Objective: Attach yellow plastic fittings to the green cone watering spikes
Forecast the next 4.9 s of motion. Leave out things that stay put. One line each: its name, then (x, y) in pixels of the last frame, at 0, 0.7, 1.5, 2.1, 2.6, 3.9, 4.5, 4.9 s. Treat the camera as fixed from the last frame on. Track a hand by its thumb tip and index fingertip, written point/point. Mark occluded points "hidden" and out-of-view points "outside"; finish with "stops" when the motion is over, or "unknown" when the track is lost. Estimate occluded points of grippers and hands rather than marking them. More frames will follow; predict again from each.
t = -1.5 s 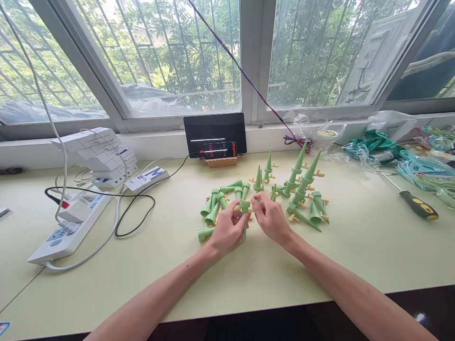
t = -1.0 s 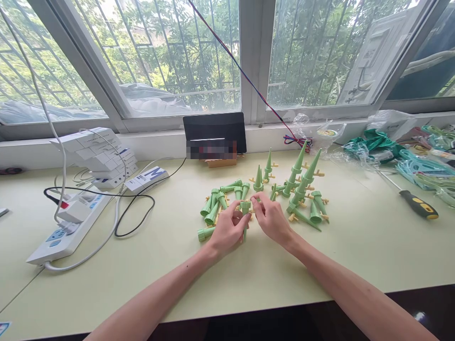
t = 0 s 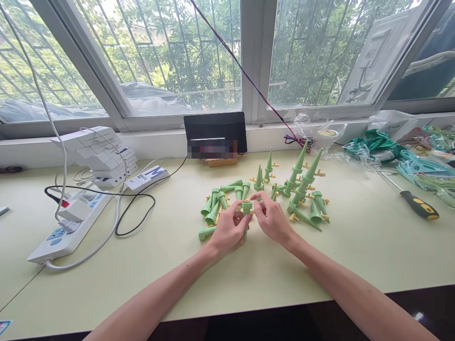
yellow plastic valve fitting: (252, 211) (252, 211) hidden hidden hidden (250, 207) (252, 209) (247, 202)
left hand: (254, 214)/(251, 207) (254, 213)/(250, 208) (256, 217)/(253, 206) (257, 219)/(254, 207) (256, 219)/(254, 207) (251, 211)/(246, 201) (253, 213)/(248, 202) (248, 206)/(242, 200)
right hand: (256, 202)/(251, 203) (255, 203)/(251, 204) (252, 201)/(251, 207) (251, 201)/(252, 207) (251, 202)/(253, 208) (251, 201)/(256, 213) (251, 199)/(259, 214) (249, 203)/(251, 209)

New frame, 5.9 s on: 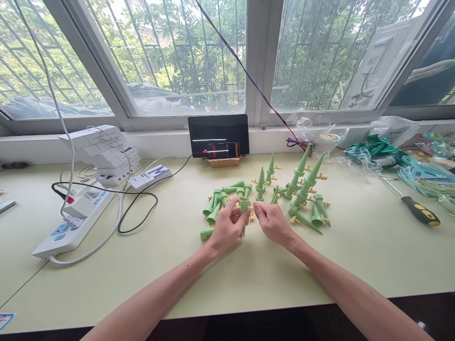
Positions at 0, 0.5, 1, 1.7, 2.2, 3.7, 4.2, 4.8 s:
right hand: (254, 204)/(263, 219) (251, 204)/(255, 216) (251, 206)/(250, 207) (249, 206)/(251, 208) (250, 207)/(253, 213) (254, 201)/(255, 213) (252, 203)/(249, 206) (252, 203)/(261, 215)

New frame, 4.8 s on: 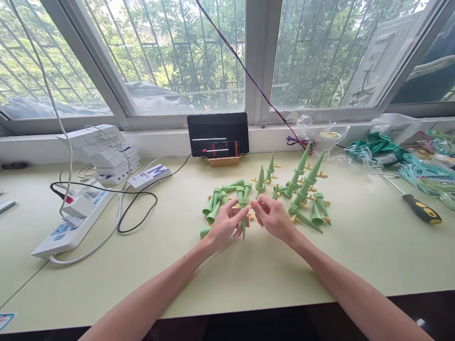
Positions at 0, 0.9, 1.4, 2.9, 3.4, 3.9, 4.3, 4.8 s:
right hand: (252, 202)/(261, 214) (255, 196)/(259, 220) (252, 199)/(256, 215) (253, 201)/(246, 199) (253, 204)/(244, 198) (251, 206)/(243, 198) (248, 209)/(243, 198) (250, 208)/(245, 195)

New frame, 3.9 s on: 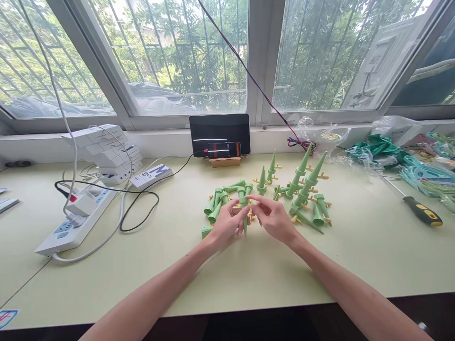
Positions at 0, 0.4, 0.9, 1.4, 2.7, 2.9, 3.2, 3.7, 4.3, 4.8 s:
left hand: (251, 206)/(242, 197) (251, 206)/(242, 196) (251, 205)/(250, 204) (252, 207)/(247, 200) (256, 210)/(255, 207) (257, 210)/(254, 206) (257, 211)/(254, 207) (257, 212)/(254, 206) (255, 212)/(252, 202) (248, 203)/(246, 200)
right hand: (252, 206)/(245, 198) (249, 209)/(245, 198) (251, 208)/(246, 195) (253, 209)/(246, 196) (255, 202)/(252, 200) (254, 202)/(252, 202) (254, 201)/(254, 203) (255, 200)/(256, 202) (253, 207)/(257, 206) (253, 204)/(251, 213)

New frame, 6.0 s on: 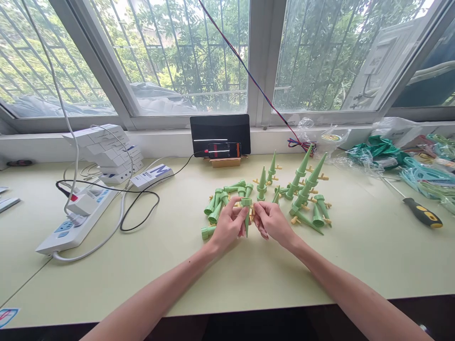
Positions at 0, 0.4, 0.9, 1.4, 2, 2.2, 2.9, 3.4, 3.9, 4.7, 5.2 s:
green cone watering spike: (247, 212) (247, 213) (247, 213) (247, 213) (244, 217) (249, 218) (243, 240) stops
yellow plastic valve fitting: (253, 207) (252, 208) (253, 209) (252, 209) (250, 210) (253, 208) (250, 232) stops
left hand: (251, 207)/(248, 203) (250, 206)/(247, 206) (250, 206)/(248, 205) (250, 206)/(248, 205) (247, 205)/(247, 204) (247, 206)/(243, 214) (246, 226)/(244, 225) (239, 202)/(236, 210) (241, 204)/(239, 211) (242, 205)/(241, 213) (243, 202)/(243, 206)
right hand: (253, 203)/(257, 221) (252, 205)/(256, 221) (252, 204)/(259, 220) (253, 204)/(258, 220) (252, 206)/(259, 220) (253, 204)/(256, 215) (258, 201)/(258, 212) (254, 207)/(253, 213) (254, 217)/(252, 217) (255, 216)/(257, 221) (251, 212)/(252, 216)

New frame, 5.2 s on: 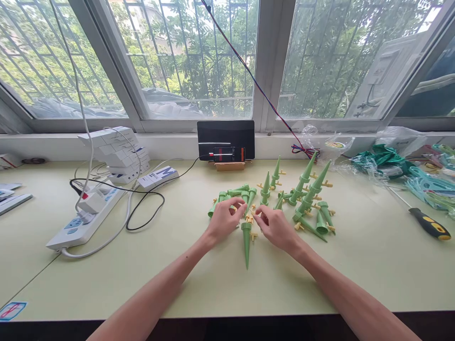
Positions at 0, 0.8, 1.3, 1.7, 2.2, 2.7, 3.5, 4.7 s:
green cone watering spike: (247, 242) (247, 242) (247, 242) (247, 242) (247, 242) (247, 242) (247, 242) (242, 229)
yellow plastic valve fitting: (254, 235) (254, 235) (254, 235) (254, 235) (254, 235) (254, 235) (254, 236) (250, 223)
left hand: (248, 205)/(247, 209) (252, 206)/(250, 212) (253, 207)/(250, 215) (253, 207)/(250, 219) (254, 207)/(249, 222) (253, 207)/(248, 222) (254, 224)/(246, 231) (249, 212)/(244, 220)

